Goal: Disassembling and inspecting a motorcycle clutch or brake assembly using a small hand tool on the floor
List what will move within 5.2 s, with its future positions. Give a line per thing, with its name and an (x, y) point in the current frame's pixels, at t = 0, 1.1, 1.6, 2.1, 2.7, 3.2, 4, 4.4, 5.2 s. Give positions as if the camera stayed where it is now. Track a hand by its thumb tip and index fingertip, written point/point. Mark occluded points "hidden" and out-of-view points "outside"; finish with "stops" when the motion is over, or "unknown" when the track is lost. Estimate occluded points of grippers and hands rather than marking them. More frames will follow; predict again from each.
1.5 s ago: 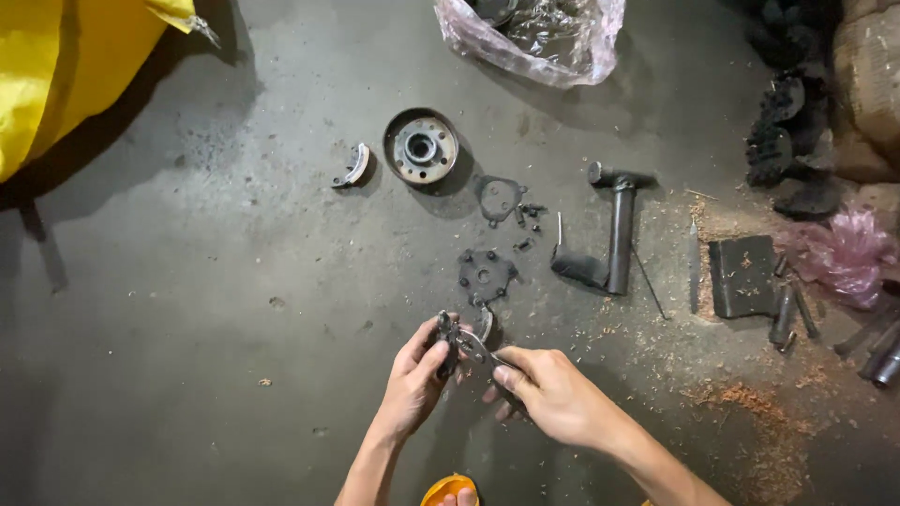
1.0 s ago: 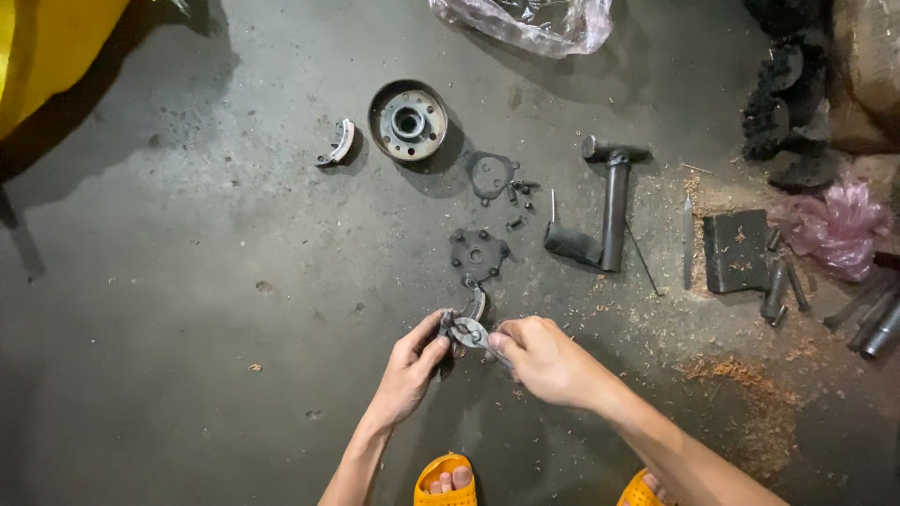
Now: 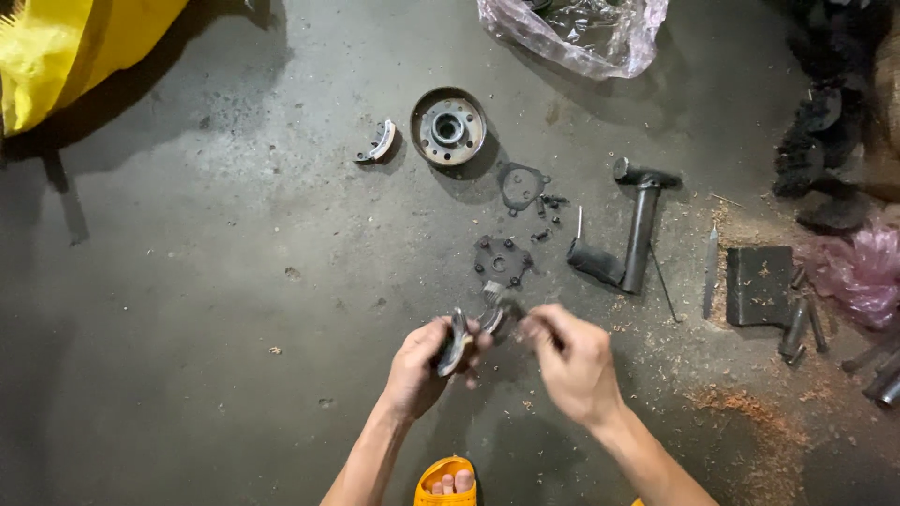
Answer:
metal pliers: (512, 315) (532, 303) (549, 290) (566, 277) stops
curved clutch shoe: (453, 344) hidden hidden hidden (444, 217) (444, 217) (414, 222) (424, 225) (425, 226)
curved clutch shoe: (378, 143) (378, 143) (378, 143) (378, 143) (382, 142) (464, 244) (486, 254) (485, 257) hidden
left hand: (438, 322)/(473, 325) (470, 322)/(440, 298) (465, 328)/(458, 306) (454, 315)/(455, 291) (382, 169)/(377, 175) (435, 255)/(449, 271) (428, 267)/(407, 245) (434, 252)/(417, 239) (433, 245)/(417, 240)
right hand: (532, 324)/(524, 316) (516, 312)/(530, 303) (528, 291)/(534, 280) (518, 276)/(522, 271) (532, 297)/(529, 288) (489, 245)/(480, 240) (482, 267)/(481, 256) (484, 270)/(486, 264) (482, 253)/(484, 248)

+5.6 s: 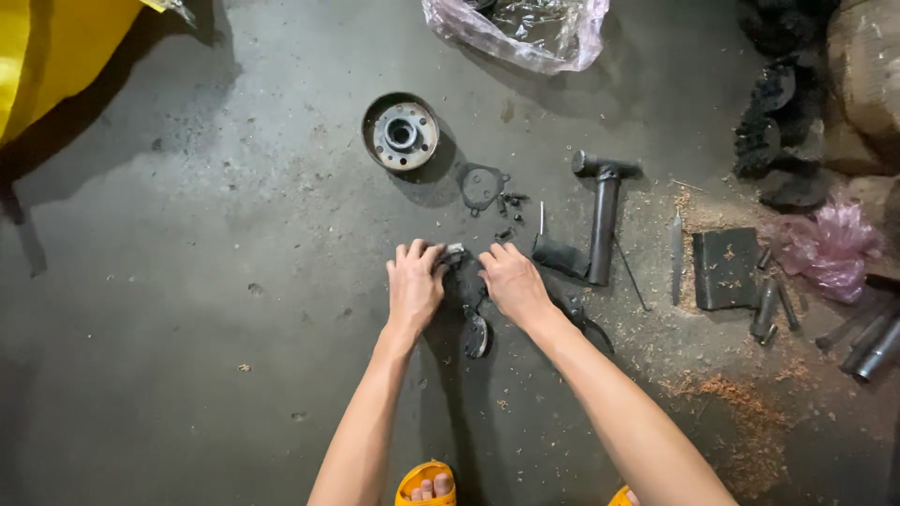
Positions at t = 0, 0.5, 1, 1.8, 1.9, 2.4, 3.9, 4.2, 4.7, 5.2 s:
curved clutch shoe: (477, 336) (493, 308) (466, 305) (473, 311) (471, 312) (456, 291) hidden hidden hidden hidden
dark round clutch backing plate: (464, 282) (464, 282) (464, 282) (474, 282) (472, 284) (468, 268) (444, 311) stops
left hand: (446, 268)/(440, 253) (441, 266)/(433, 248) (451, 331)/(439, 244) (459, 329)/(446, 253) (459, 331)/(445, 252) (412, 295)/(407, 261) (487, 370)/(450, 230) (480, 360)/(457, 238) (489, 355)/(467, 241) (479, 375)/(435, 240)
right hand: (482, 274)/(487, 266) (491, 319)/(498, 334) (515, 281)/(516, 279) (507, 284)/(514, 292) (503, 283)/(517, 286) (463, 308)/(455, 230) (491, 310)/(463, 237) (467, 347)/(470, 236) (465, 352)/(476, 240) (473, 336)/(461, 245)

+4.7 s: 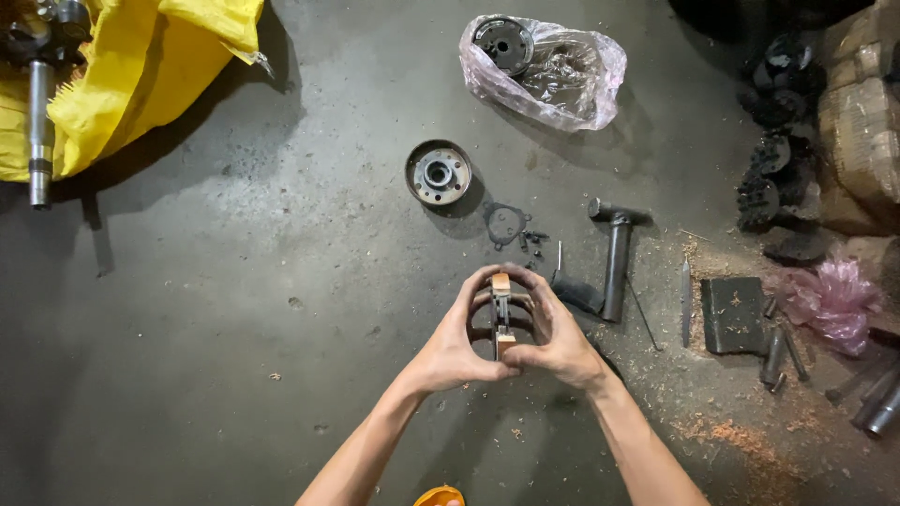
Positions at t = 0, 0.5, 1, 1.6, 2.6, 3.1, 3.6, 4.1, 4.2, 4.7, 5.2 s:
dark round clutch backing plate: (499, 318) (492, 320) (485, 329) (484, 322) (454, 296) (465, 295) (465, 295) (465, 295) (465, 295) (474, 297) (468, 309)
small black spring: (545, 260) (545, 260) (545, 260) (545, 260) (545, 260) (515, 288) (487, 315) hidden hidden hidden hidden
left hand: (520, 373)/(500, 267) (512, 391)/(472, 264) (504, 385)/(483, 279) (460, 306)/(481, 311) (430, 331)/(413, 297) (448, 328)/(449, 311) (482, 332)/(482, 323) (462, 328)/(461, 326) (465, 326)/(464, 324) (463, 331)/(453, 304) (455, 356)/(461, 285)
right hand: (496, 371)/(506, 267) (505, 355)/(492, 271) (485, 372)/(489, 282) (478, 379)/(489, 265) (435, 324)/(455, 270) (504, 281)/(511, 270) (490, 317)/(491, 304) (514, 322)/(512, 309) (512, 320)/(509, 309) (494, 304)/(506, 284) (540, 256)/(537, 247)

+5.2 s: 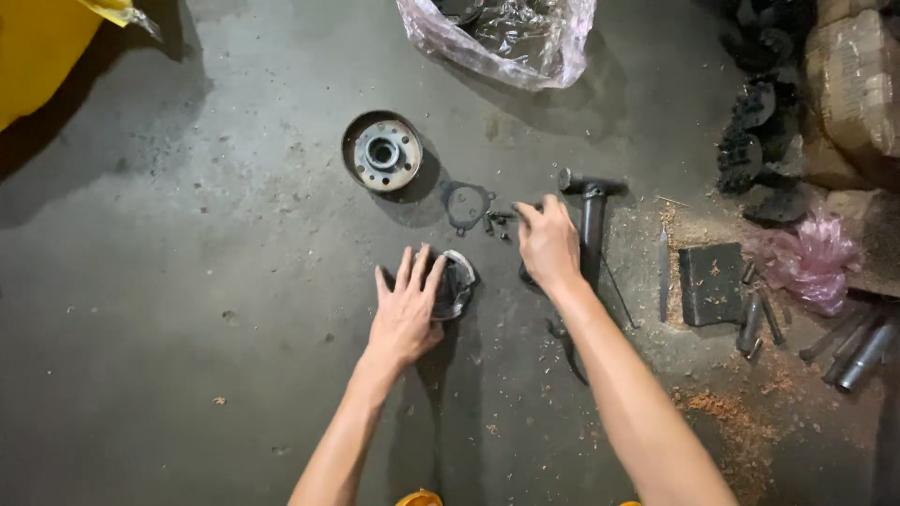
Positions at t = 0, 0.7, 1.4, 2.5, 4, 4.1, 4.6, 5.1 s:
dark round clutch backing plate: (446, 285) (424, 276) (423, 274) (425, 284) (424, 280) (421, 277) (445, 292) (458, 294)
thin metal hook rod: (617, 294) (617, 294) (617, 294) (617, 294) (593, 265) (583, 267) (530, 278) (460, 293)
small black spring: (502, 215) (441, 313) hidden hidden hidden hidden hidden hidden
left hand: (435, 334)/(438, 259) (447, 324)/(453, 311) (434, 300)/(428, 297) (432, 310)/(435, 278) (421, 331)/(403, 248) (422, 326)/(410, 245) (444, 314)/(409, 256) (444, 305)/(431, 261)
right hand: (522, 224)/(519, 215) (467, 306)/(459, 301) (454, 279)/(458, 261) (468, 289)/(472, 284) (591, 277)/(601, 275) (596, 274)/(606, 274) (526, 284)/(522, 280) (488, 299)/(492, 297)

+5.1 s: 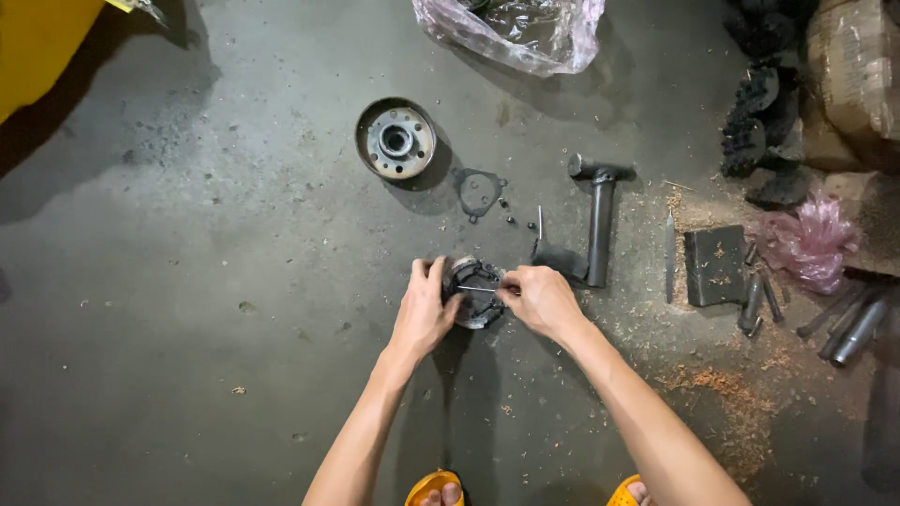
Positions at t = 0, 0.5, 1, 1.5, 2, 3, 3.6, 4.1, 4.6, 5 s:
dark round clutch backing plate: (474, 292) (477, 291) (479, 292) (473, 289) (466, 293) (464, 287) (448, 288) (479, 308) stops
thin metal hook rod: (481, 290) (471, 300) (472, 296) (461, 292) hidden hidden (497, 288) (482, 308) (473, 320) (468, 319)
left hand: (459, 304)/(444, 262) (463, 298)/(448, 270) (464, 298)/(450, 270) (456, 290)/(444, 273) (451, 280)/(442, 265) (441, 273)/(438, 256) (461, 318)/(436, 266) (465, 319)/(437, 283) (465, 319)/(447, 292) (460, 318)/(443, 296)
right hand: (502, 296)/(505, 294) (487, 318)/(481, 316) (487, 315)/(480, 316) (480, 303)/(472, 302) (468, 276)/(472, 283) (443, 239)/(446, 245) (519, 306)/(516, 301) (505, 313)/(502, 311) (491, 338)/(483, 336) (488, 334)/(480, 335)

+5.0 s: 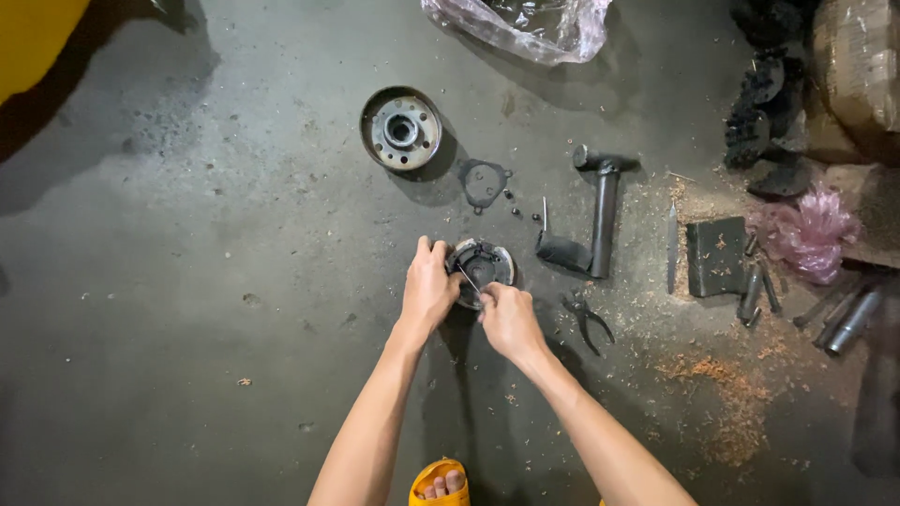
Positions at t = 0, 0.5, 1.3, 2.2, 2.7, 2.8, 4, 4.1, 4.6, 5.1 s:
metal pliers: (585, 319) (585, 319) (585, 319) (585, 319) (585, 319) (585, 319) (597, 336) (603, 354) (570, 334) (549, 298)
dark round clutch backing plate: (480, 273) (475, 269) (479, 282) (511, 303) (511, 285) (508, 282) (504, 287) (511, 291) (483, 292) (483, 288)
thin metal hook rod: (471, 281) (488, 274) (517, 263) (499, 301) (497, 287) (498, 279) (664, 305) stops
left hand: (463, 279)/(448, 257) (466, 250)/(454, 234) (460, 294)/(488, 253) (494, 308)/(486, 271) (490, 285)/(482, 267) (491, 279)/(483, 262) (494, 275)/(479, 262) (492, 269)/(475, 252) (504, 325)/(463, 261) (492, 328)/(473, 258)
right hand: (489, 296)/(481, 297) (473, 234)/(478, 245) (537, 291)/(535, 290) (524, 327)/(520, 320) (515, 309)/(509, 307) (524, 295)/(517, 296) (589, 351)/(612, 329) (600, 366)/(620, 342) (556, 331)/(555, 327) (535, 289)/(526, 290)

